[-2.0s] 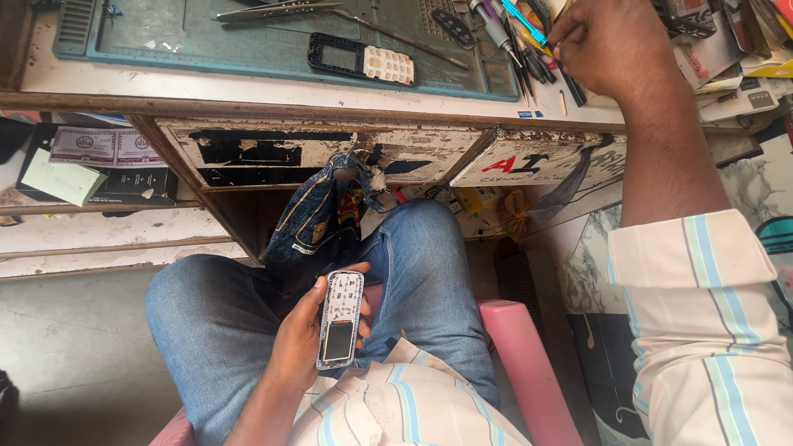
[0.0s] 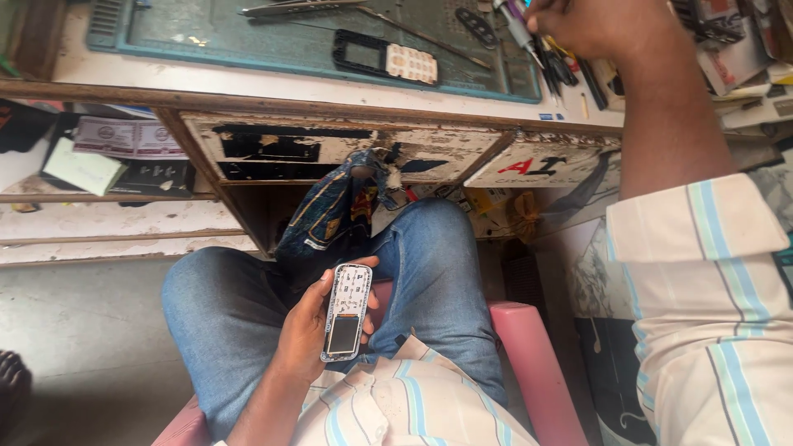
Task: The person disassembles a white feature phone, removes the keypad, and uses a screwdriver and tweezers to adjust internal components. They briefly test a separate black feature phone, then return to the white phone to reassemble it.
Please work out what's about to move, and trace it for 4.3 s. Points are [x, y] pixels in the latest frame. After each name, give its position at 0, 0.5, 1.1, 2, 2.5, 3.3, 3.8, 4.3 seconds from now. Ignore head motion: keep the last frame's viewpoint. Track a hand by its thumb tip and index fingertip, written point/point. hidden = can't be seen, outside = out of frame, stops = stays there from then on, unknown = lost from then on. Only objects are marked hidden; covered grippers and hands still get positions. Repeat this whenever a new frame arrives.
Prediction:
white feature phone with exposed keypad board: [347, 312] [352, 307] [359, 317] [372, 323] [375, 323] [380, 321] [379, 304] [385, 307]
black curved-tip tweezers: hidden [556, 71] [462, 247] [407, 299] [406, 300] [410, 302] [414, 302] [423, 304]
left hand: [324, 272]/[370, 263] [332, 267]/[376, 259] [346, 280]/[386, 267] [380, 298]/[395, 304] [381, 300]/[395, 308] [384, 300]/[395, 307] [384, 302]/[392, 280] [387, 304]/[402, 283]

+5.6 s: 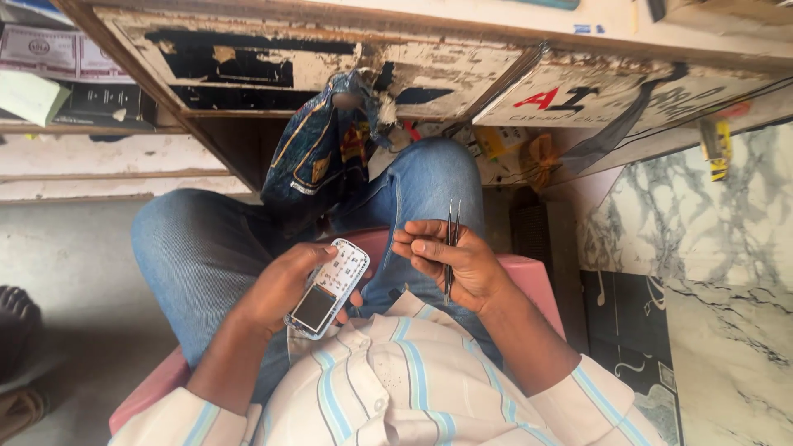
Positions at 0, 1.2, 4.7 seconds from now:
white feature phone with exposed keypad board: [330, 289] [340, 293] [336, 268]
black curved-tip tweezers: [451, 250] [472, 236] hidden
left hand: [331, 249]/[360, 267] [339, 254]/[370, 271] [310, 235]/[362, 236]
right hand: [421, 243]/[410, 226] [438, 234]/[431, 204] unknown

